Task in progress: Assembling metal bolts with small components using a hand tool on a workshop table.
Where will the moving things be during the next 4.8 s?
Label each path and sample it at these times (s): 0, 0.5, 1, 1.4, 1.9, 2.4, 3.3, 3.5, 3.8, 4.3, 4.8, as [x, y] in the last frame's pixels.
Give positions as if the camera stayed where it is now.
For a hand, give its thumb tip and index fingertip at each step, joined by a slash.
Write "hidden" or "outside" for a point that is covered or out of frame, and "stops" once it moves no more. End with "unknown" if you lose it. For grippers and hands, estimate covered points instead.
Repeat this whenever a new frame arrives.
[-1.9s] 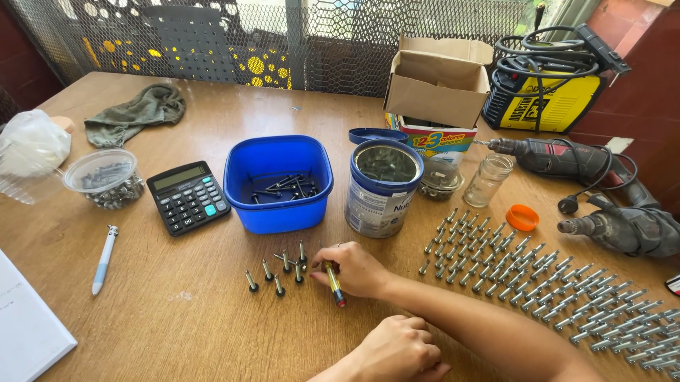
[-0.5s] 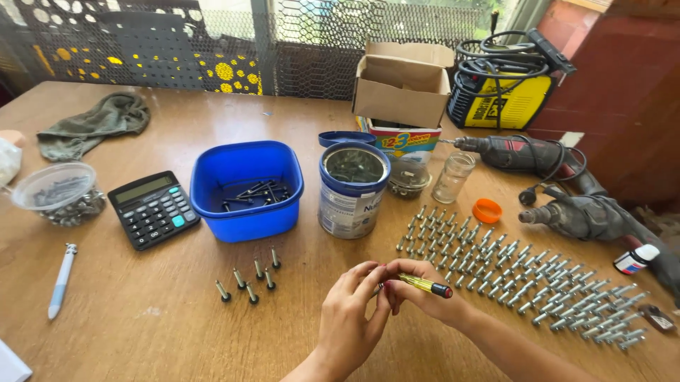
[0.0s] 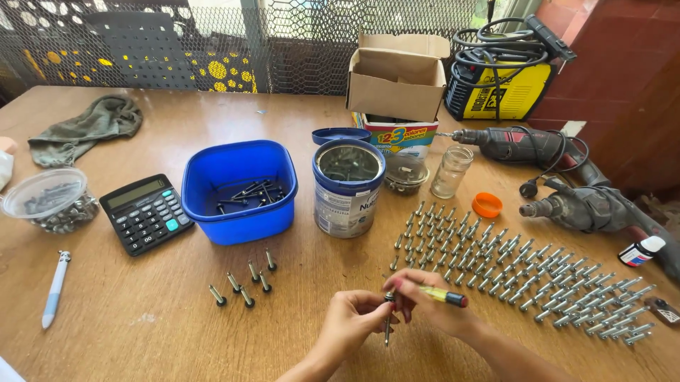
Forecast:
yellow screwdriver with black and red cap: [438, 294] [443, 292] [446, 274] [444, 285] [447, 291] [450, 292] [450, 297] [452, 298] [454, 300] [455, 303] [449, 309]
long metal bolt with black washer: [388, 318] [375, 308] [373, 307] [377, 311] stops
left hand: [395, 305]/[397, 310] [376, 288]/[389, 297] [377, 290]/[388, 302] [380, 292]/[392, 306] [380, 292]/[391, 304] [384, 294]/[393, 304] [383, 294]/[395, 303] [384, 294]/[394, 301] stops
right hand: [396, 283]/[384, 294] [399, 288]/[393, 273] [401, 286]/[395, 278] [398, 296]/[393, 284] [397, 297]/[394, 289] [397, 297]/[396, 290] [397, 298]/[395, 291] [399, 299]/[401, 294] [398, 298]/[400, 294] [399, 301]/[403, 297] [394, 304]/[398, 299]

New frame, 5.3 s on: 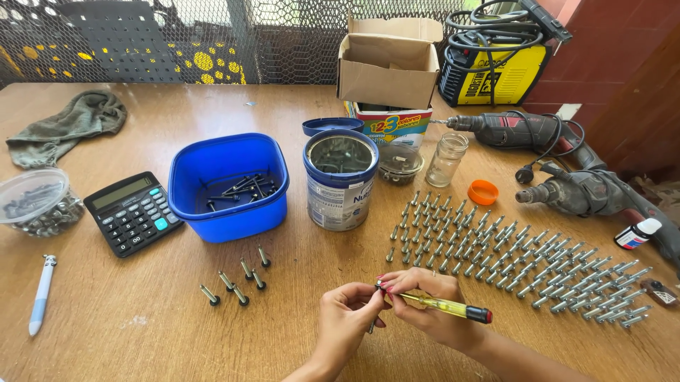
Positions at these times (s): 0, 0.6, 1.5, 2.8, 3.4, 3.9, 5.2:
yellow screwdriver with black and red cap: [444, 306] [451, 306] [445, 310] [448, 310] [455, 313] stops

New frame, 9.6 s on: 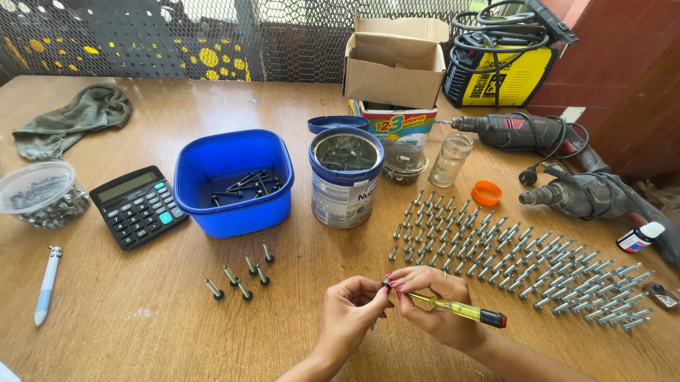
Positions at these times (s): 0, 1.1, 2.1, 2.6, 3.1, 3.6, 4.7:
yellow screwdriver with black and red cap: [458, 309] [454, 308] [455, 306] [450, 293] [452, 289] [451, 288] [444, 306]

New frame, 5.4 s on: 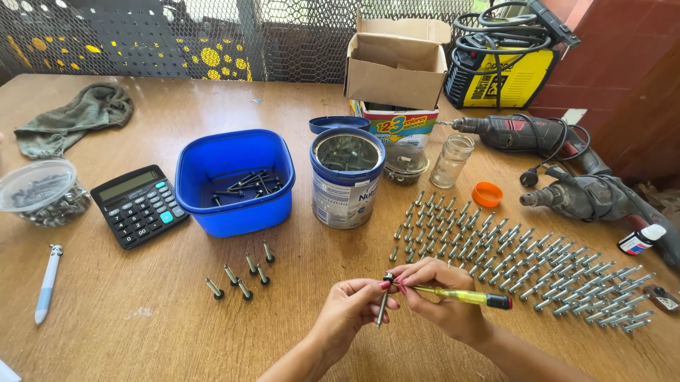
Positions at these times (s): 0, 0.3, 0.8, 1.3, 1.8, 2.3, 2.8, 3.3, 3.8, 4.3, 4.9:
yellow screwdriver with black and red cap: [461, 296] [440, 319] [459, 290] [466, 287] [451, 298] [459, 284] [448, 291] [456, 283] [453, 288] [455, 284] [450, 289]
left hand: [386, 285]/[396, 290] [389, 300]/[386, 311] [394, 291]/[404, 299] [390, 291]/[405, 300] [395, 297]/[403, 307] [392, 292]/[407, 303] [397, 294]/[397, 307] [390, 290]/[401, 306] [400, 297]/[402, 300] [393, 290]/[403, 303] [398, 293]/[396, 301]
right hand: [402, 292]/[404, 287] [392, 305]/[394, 300] [403, 293]/[404, 289] [406, 294]/[408, 286] [396, 299]/[398, 297] [402, 295]/[405, 290] stops

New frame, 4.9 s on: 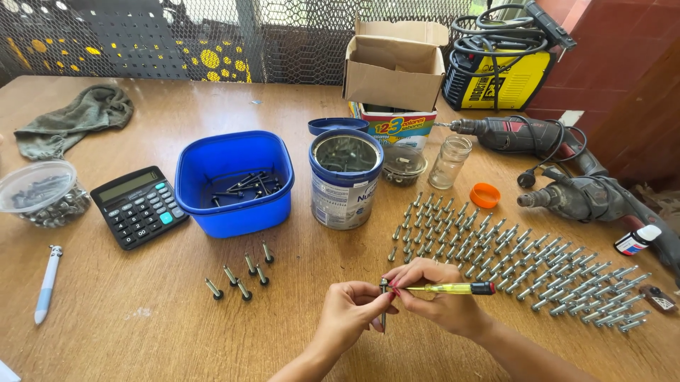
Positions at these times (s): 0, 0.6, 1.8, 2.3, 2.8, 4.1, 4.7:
yellow screwdriver with black and red cap: [447, 289] [451, 277] [428, 310] stops
long metal bolt with black washer: [384, 307] [390, 308] [387, 282] [395, 296] [397, 298] [390, 289] [386, 280]
left hand: [396, 292]/[395, 301] [388, 289]/[401, 301] [391, 290]/[391, 281] [402, 300]/[404, 286] [403, 302]/[405, 291] [397, 294]/[400, 282] [399, 296]/[395, 273]
right hand: [397, 294]/[399, 290] [399, 290]/[403, 282] [384, 300]/[376, 291] [388, 299]/[387, 287] stops

